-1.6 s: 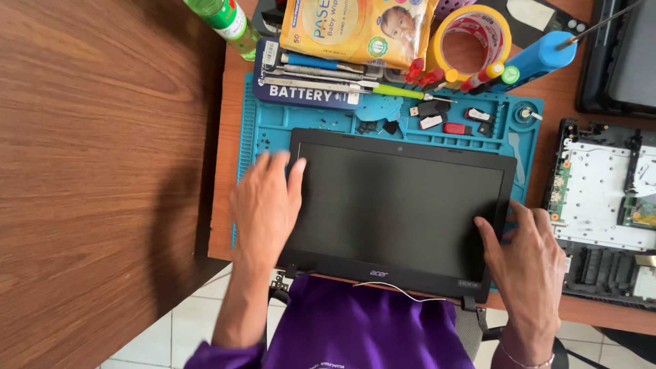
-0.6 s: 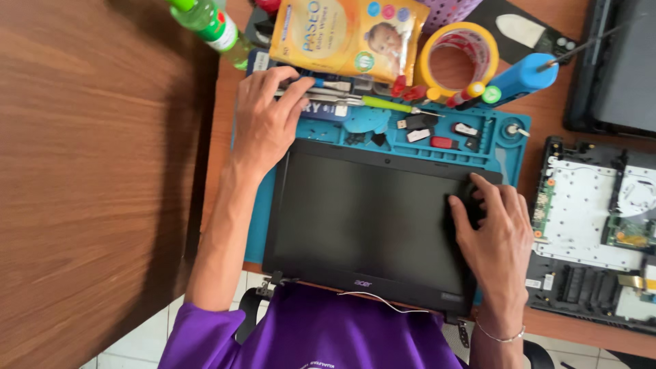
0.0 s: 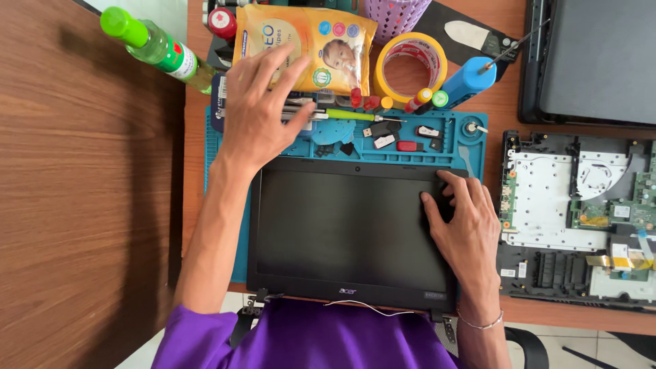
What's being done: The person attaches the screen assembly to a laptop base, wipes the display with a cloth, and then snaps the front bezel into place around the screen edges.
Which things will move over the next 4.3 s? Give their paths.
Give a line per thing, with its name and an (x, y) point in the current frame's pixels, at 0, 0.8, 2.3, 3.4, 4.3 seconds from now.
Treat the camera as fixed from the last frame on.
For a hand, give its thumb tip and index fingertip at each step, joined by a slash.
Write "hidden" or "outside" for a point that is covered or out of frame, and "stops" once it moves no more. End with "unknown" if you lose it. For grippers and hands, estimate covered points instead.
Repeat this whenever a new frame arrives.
black Acer laptop screen assembly: (357, 234) (357, 230) (342, 227) (358, 232) (353, 233)
metal pry tool with black handle: (483, 40) (483, 40) (458, 49) (421, 181) (336, 180)
left hand: (312, 105)/(304, 59) (316, 93)/(314, 62) (341, 166)/(341, 154) (355, 196)/(356, 183) (335, 180)/(334, 174)
right hand: (425, 197)/(440, 174) (429, 196)/(445, 170) (476, 71)/(485, 51) (439, 199)/(434, 186) (430, 196)/(433, 168)

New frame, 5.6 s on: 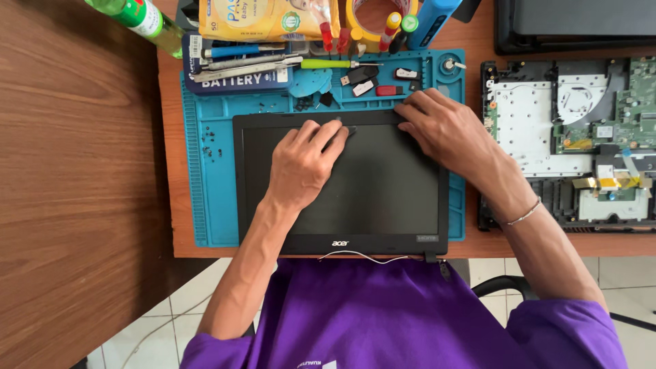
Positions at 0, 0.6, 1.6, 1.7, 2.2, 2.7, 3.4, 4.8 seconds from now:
metal pry tool with black handle: (336, 137) (341, 142) (337, 140) (337, 141) (340, 138) (334, 140) (305, 146) (238, 153)
left hand: (332, 143)/(341, 131) (343, 148)/(341, 146) (338, 148)/(337, 141) (336, 144)/(336, 133) (343, 144)/(336, 134) (344, 150)/(332, 139) (317, 151)/(304, 142) (251, 149)/(234, 145)
right hand: (403, 130)/(399, 108) (393, 134)/(390, 113) (389, 130)/(382, 117) (383, 131)/(381, 119) (364, 139)/(376, 118) (365, 138)/(375, 113) (350, 136)/(354, 113) (282, 139)/(277, 118)

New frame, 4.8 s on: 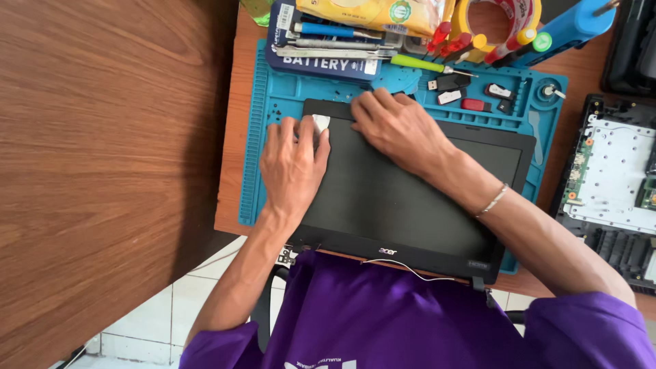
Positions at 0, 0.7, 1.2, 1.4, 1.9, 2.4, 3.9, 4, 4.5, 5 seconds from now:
metal pry tool with black handle: (314, 132) (312, 133) (312, 130) (311, 128) (279, 145) (260, 168) stops
left hand: (325, 132)/(311, 123) (324, 133)/(306, 123) (322, 135)/(307, 122) (321, 133)/(308, 125) (290, 146)/(273, 137) (272, 164)/(252, 156) (336, 113)/(340, 102) (336, 112)/(339, 101) (345, 116)/(336, 113) (346, 114)/(342, 114)
right hand: (359, 129)/(362, 107) (355, 120)/(348, 108) (341, 121)/(347, 111) (350, 116)/(353, 111) (350, 115)/(354, 110) (354, 116)/(355, 111) (382, 123)/(386, 116) (382, 122)/(387, 116) (376, 127)/(386, 116) (388, 124)/(391, 117)

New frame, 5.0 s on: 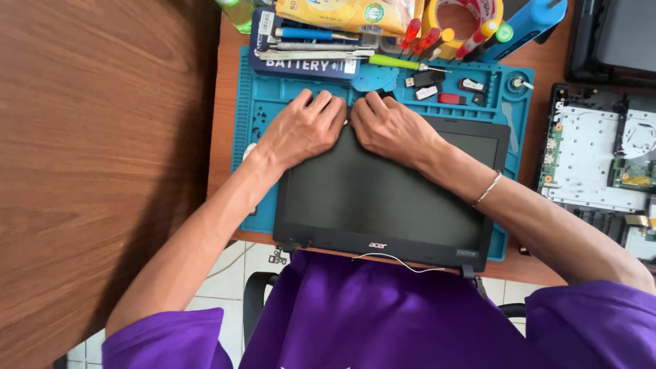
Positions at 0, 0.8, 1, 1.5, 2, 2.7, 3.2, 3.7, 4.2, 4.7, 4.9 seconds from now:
left hand: (330, 116)/(326, 116) (331, 117)/(327, 118) (333, 116)/(328, 118) (333, 117)/(325, 119) (322, 117)/(319, 117) (322, 120)/(322, 113) (316, 117)/(313, 114) (316, 117)/(314, 112) (297, 111)/(292, 113) (301, 110)/(293, 114) (303, 110)/(295, 114)
right hand: (371, 123)/(373, 117) (369, 128)/(385, 118) (381, 125)/(384, 120) (365, 128)/(382, 120) (375, 125)/(380, 122) (370, 123)/(374, 118) (371, 124)/(374, 118) (354, 121)/(355, 112) stops

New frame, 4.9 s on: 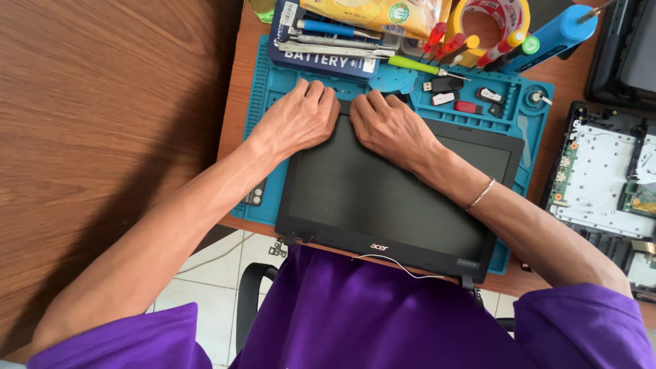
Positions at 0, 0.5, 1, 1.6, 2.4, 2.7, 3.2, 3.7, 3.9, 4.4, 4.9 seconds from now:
left hand: (319, 107)/(310, 110) (320, 106)/(310, 110) (310, 104)/(303, 109) (309, 106)/(299, 110) (324, 116)/(320, 104) (325, 105)/(324, 103) (329, 107)/(327, 105) (324, 108)/(325, 104) (325, 109)/(326, 103) (350, 119)/(351, 109) (351, 122)/(354, 110)
right hand: (368, 121)/(369, 112) (366, 120)/(369, 114) (361, 118)/(364, 112) (359, 118)/(362, 112) (352, 118)/(359, 110) (360, 122)/(358, 112) (377, 125)/(377, 114) (381, 126)/(390, 112) (393, 129)/(392, 119) (393, 127)/(390, 116) (413, 138)/(413, 118)

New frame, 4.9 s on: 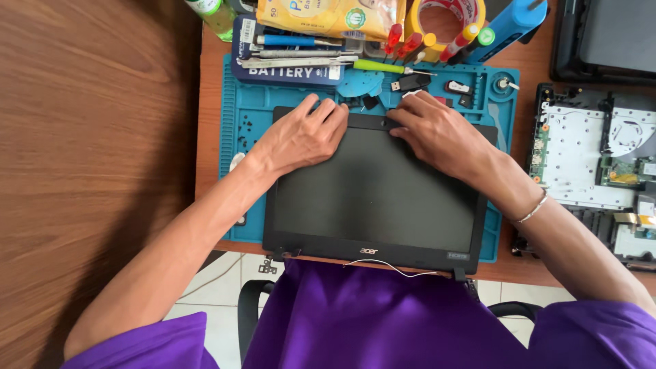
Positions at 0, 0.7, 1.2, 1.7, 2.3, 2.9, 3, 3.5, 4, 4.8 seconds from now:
left hand: (330, 128)/(331, 116) (343, 128)/(348, 110) (351, 129)/(364, 107) (351, 129)/(359, 107) (352, 126)/(346, 119) (352, 127)/(347, 118) (351, 127)/(349, 116) (352, 125)/(345, 121) (353, 127)/(348, 119) (344, 124)/(353, 111)
right hand: (393, 136)/(390, 116) (397, 135)/(394, 116) (398, 135)/(393, 118) (396, 134)/(392, 116) (395, 134)/(393, 117) (397, 135)/(393, 115) (396, 134)/(392, 116) (395, 134)/(391, 115) (397, 135)/(393, 118) (443, 146)/(448, 109)

